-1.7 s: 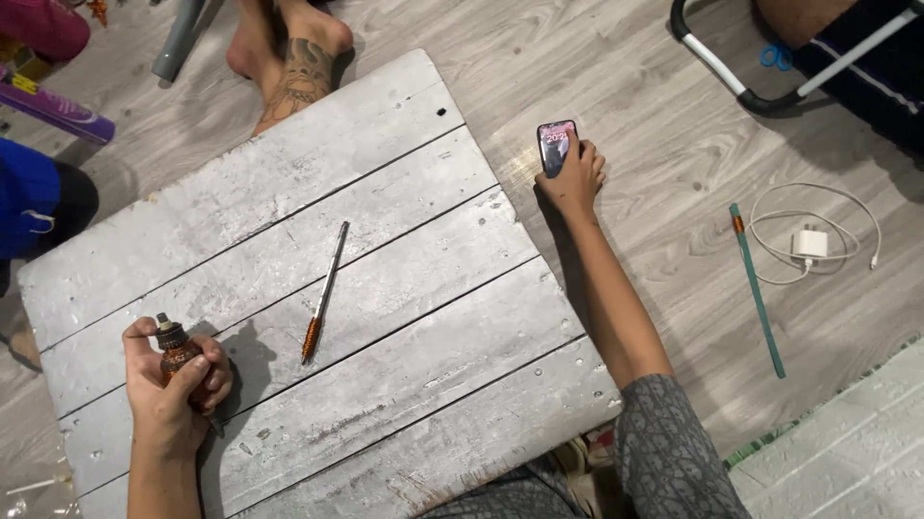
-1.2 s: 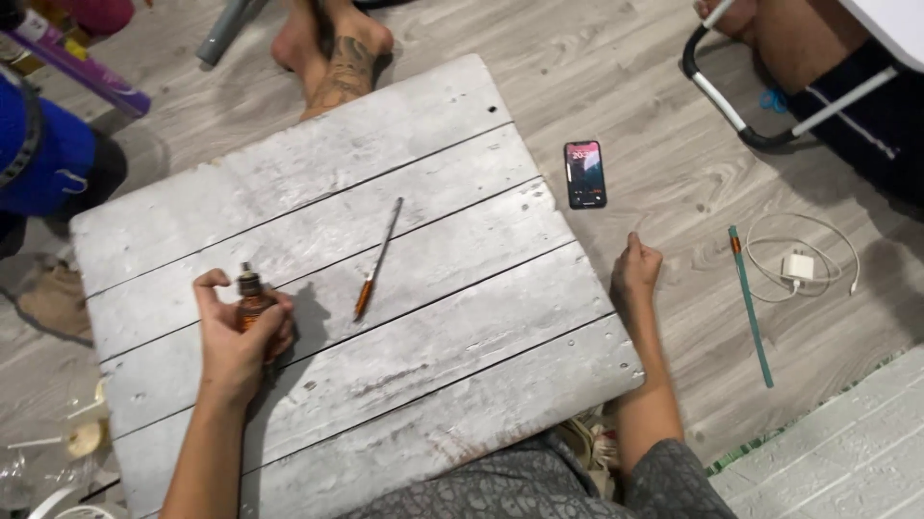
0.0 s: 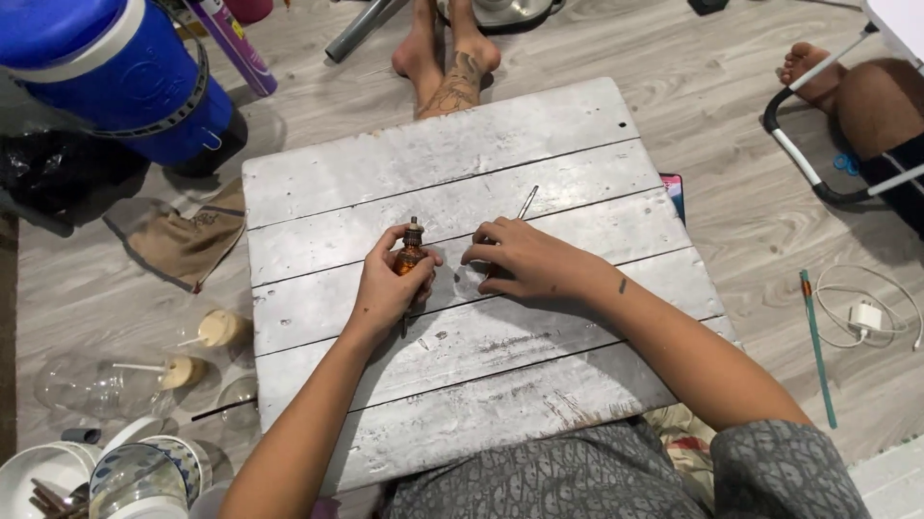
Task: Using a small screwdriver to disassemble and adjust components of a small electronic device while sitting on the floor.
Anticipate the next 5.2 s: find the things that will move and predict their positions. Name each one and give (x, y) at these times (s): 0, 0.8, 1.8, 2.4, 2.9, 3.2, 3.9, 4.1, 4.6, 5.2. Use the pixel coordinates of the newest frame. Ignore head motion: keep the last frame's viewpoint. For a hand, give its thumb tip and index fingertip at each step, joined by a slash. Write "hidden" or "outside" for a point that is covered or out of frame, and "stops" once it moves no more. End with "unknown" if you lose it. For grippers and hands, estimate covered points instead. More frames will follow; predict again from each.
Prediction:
small copper-wound motor armature: (411, 258) (362, 247) (437, 268) (434, 265) (482, 310) (476, 305) (457, 286) (449, 277) (440, 280) (473, 318)
left hand: (431, 263)/(420, 230) (385, 238)/(373, 216) (458, 273)/(454, 241) (453, 270)/(429, 221) (496, 326)/(482, 255) (491, 319)/(474, 260) (471, 293)/(455, 236) (459, 285)/(438, 226) (457, 298)/(435, 227) (484, 338)/(479, 281)
right hand: (479, 293)/(469, 262) (530, 217)/(526, 210) (479, 265)/(468, 248) (484, 255)/(489, 260) (482, 264)/(483, 263) (480, 261)/(480, 261) (466, 280)/(467, 281) (473, 276)/(474, 276) (479, 266)/(476, 267) (480, 273)/(478, 274)

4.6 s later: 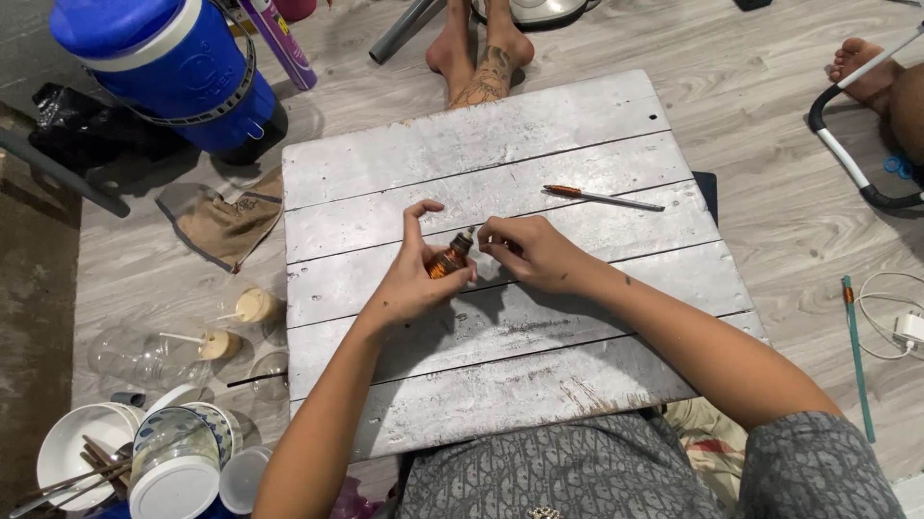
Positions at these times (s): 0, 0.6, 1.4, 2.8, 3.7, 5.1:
small copper-wound motor armature: (448, 261) (480, 298) (450, 249) (459, 254) (486, 287) (483, 305)
left hand: (465, 278)/(443, 208) (491, 318)/(486, 262) (461, 258)/(432, 214) (477, 263)/(439, 226) (497, 302)/(482, 250) (495, 326)/(482, 277)
right hand: (487, 247)/(484, 248) (488, 255)/(487, 256) (492, 247)/(490, 245) (493, 244)/(491, 244) (495, 257)/(499, 259) (490, 262)/(497, 262)

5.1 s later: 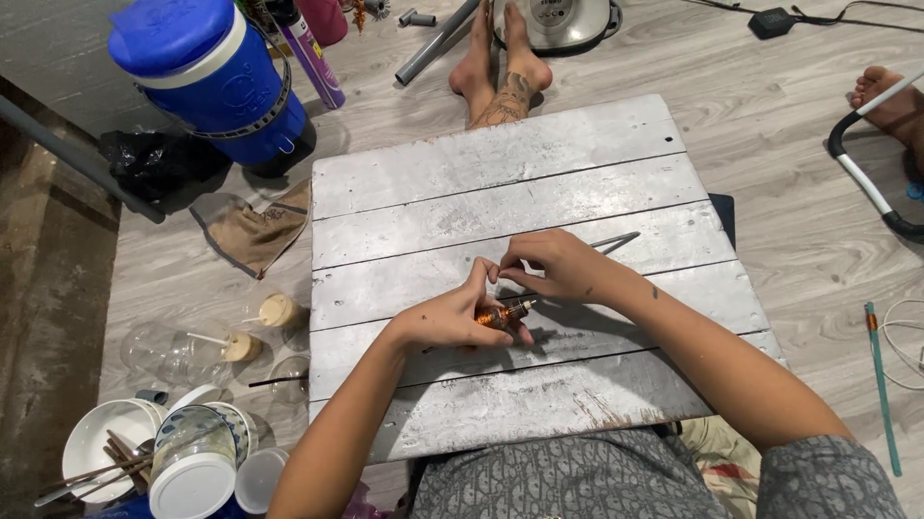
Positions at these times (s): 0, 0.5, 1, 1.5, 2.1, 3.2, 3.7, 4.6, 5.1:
small copper-wound motor armature: (497, 316) (472, 264) (481, 291) (487, 298) (466, 255) (406, 257) (324, 242) (472, 260) (485, 298)
thin gray rod tool with copper-colored end: (602, 244) (602, 244) (602, 244) (602, 244) (602, 244) (666, 216) (681, 212) (734, 257) (734, 257)
left hand: (509, 337)/(497, 288) (487, 275)/(459, 232) (497, 311)/(478, 256) (501, 324)/(491, 277) (489, 270)/(489, 255) (408, 234)/(422, 227) (309, 213)/(320, 207) (480, 267)/(490, 265) (497, 312)/(496, 264)
right hand: (504, 274)/(511, 274) (505, 269)/(512, 269) (516, 274)/(504, 281) (503, 269)/(494, 264) (499, 259)/(498, 255) (512, 238)/(506, 227) (576, 185)/(562, 181) (487, 267)/(495, 268) (511, 283)/(508, 286)

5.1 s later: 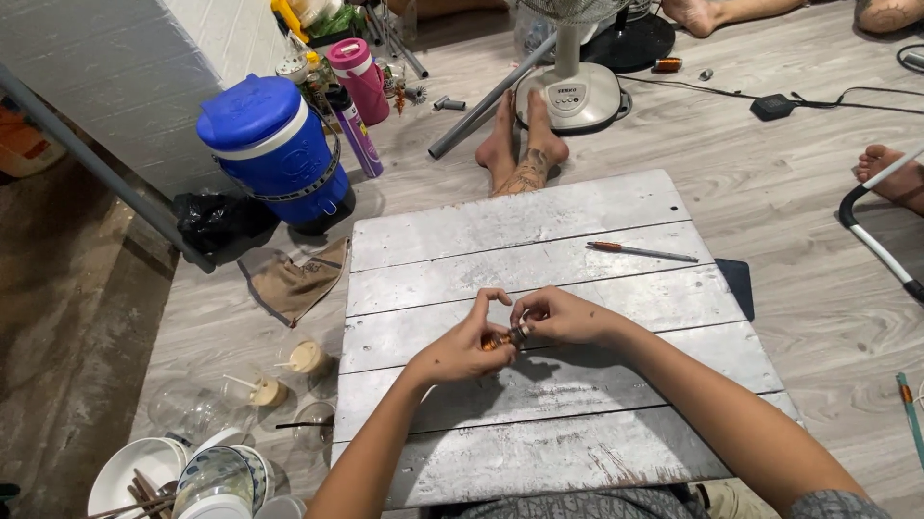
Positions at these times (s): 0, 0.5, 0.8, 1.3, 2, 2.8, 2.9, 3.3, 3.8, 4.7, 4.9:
small copper-wound motor armature: (500, 340) (493, 337) (481, 318) (511, 355) (501, 339) (491, 330) (502, 350) (492, 325) (490, 322) (449, 332) (457, 334)
left hand: (510, 354)/(509, 309) (516, 350)/(495, 306) (493, 329)/(474, 286) (523, 371)/(514, 316) (520, 357)/(496, 296) (502, 346)/(486, 292) (512, 370)/(500, 313) (512, 343)/(509, 331) (497, 323)/(502, 335) (457, 319)/(468, 322) (466, 322)/(477, 325)
right hand: (524, 329)/(520, 331) (508, 339)/(511, 338) (513, 333)/(518, 338) (520, 321)/(524, 319) (522, 328)/(519, 326) (520, 327)/(518, 329) (522, 324)/(522, 322) (519, 334)/(523, 330) (593, 303)/(580, 276) (692, 313)/(712, 291) (722, 274)/(740, 238)

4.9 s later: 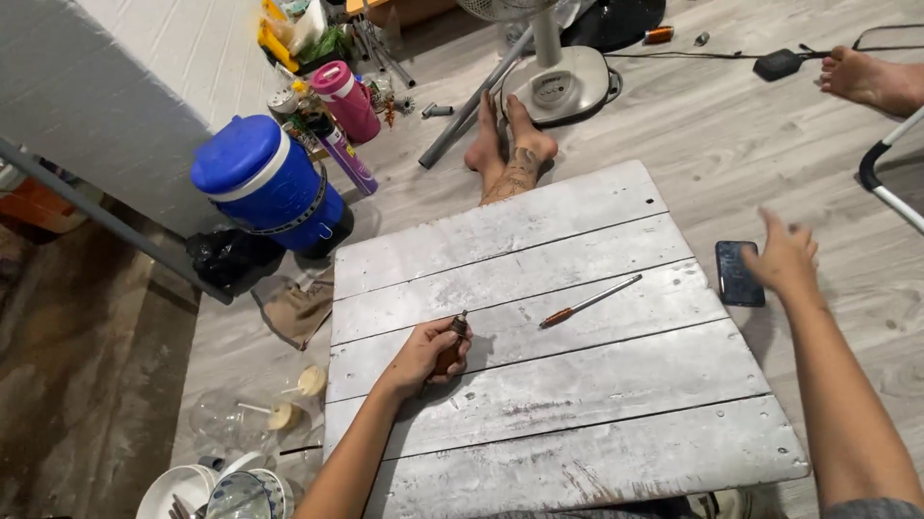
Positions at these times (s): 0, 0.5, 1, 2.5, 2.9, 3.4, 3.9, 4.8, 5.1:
small copper-wound motor armature: (449, 347) (448, 323) (438, 327) (452, 366) (474, 393) (410, 328) (345, 324) (318, 329) (367, 323)
thin gray rod tool with copper-colored end: (591, 301) (591, 301) (591, 301) (591, 301) (591, 301) (591, 301) (564, 296) (636, 226) (630, 229)
left hand: (458, 334)/(469, 336) (450, 315)/(463, 315) (455, 335)/(429, 291) (469, 387)/(456, 347) (480, 424)/(484, 398) (432, 344)/(430, 320) (352, 300)/(359, 299) (317, 298)/(317, 298) (380, 302)/(381, 299)
right hand: (745, 250)/(764, 208) (468, 335)/(474, 323) (471, 323)/(475, 330) (465, 325)/(474, 326) (463, 348)/(464, 348) (467, 350)/(476, 354) (495, 301)/(494, 292) (578, 226)/(560, 214) (578, 230)/(553, 211)

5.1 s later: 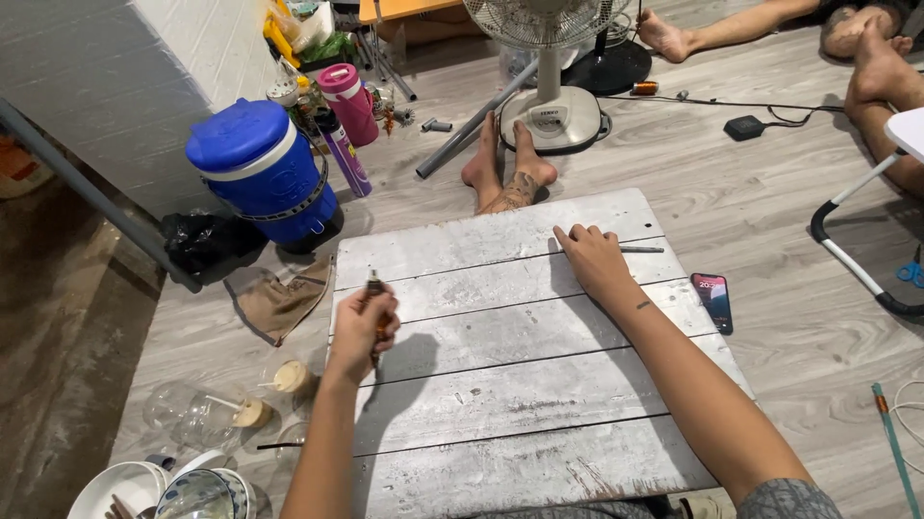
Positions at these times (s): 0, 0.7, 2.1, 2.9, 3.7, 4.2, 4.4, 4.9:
small copper-wound motor armature: (377, 314) (465, 305) (483, 333) (482, 342) (458, 318) (464, 328) (470, 337) (470, 345)
left hand: (392, 295)/(392, 293) (482, 310)/(485, 313) (499, 346)/(478, 312) (496, 358)/(479, 314) (478, 336)/(476, 331) (480, 342)/(478, 314) (489, 351)/(481, 331) (488, 360)/(481, 341)
right hand: (577, 250)/(555, 230) (489, 328)/(482, 333) (492, 341)/(490, 339) (504, 321)/(506, 332) (499, 339)/(476, 324) (503, 329)/(498, 328) (505, 321)/(497, 322) (486, 345)/(474, 344)

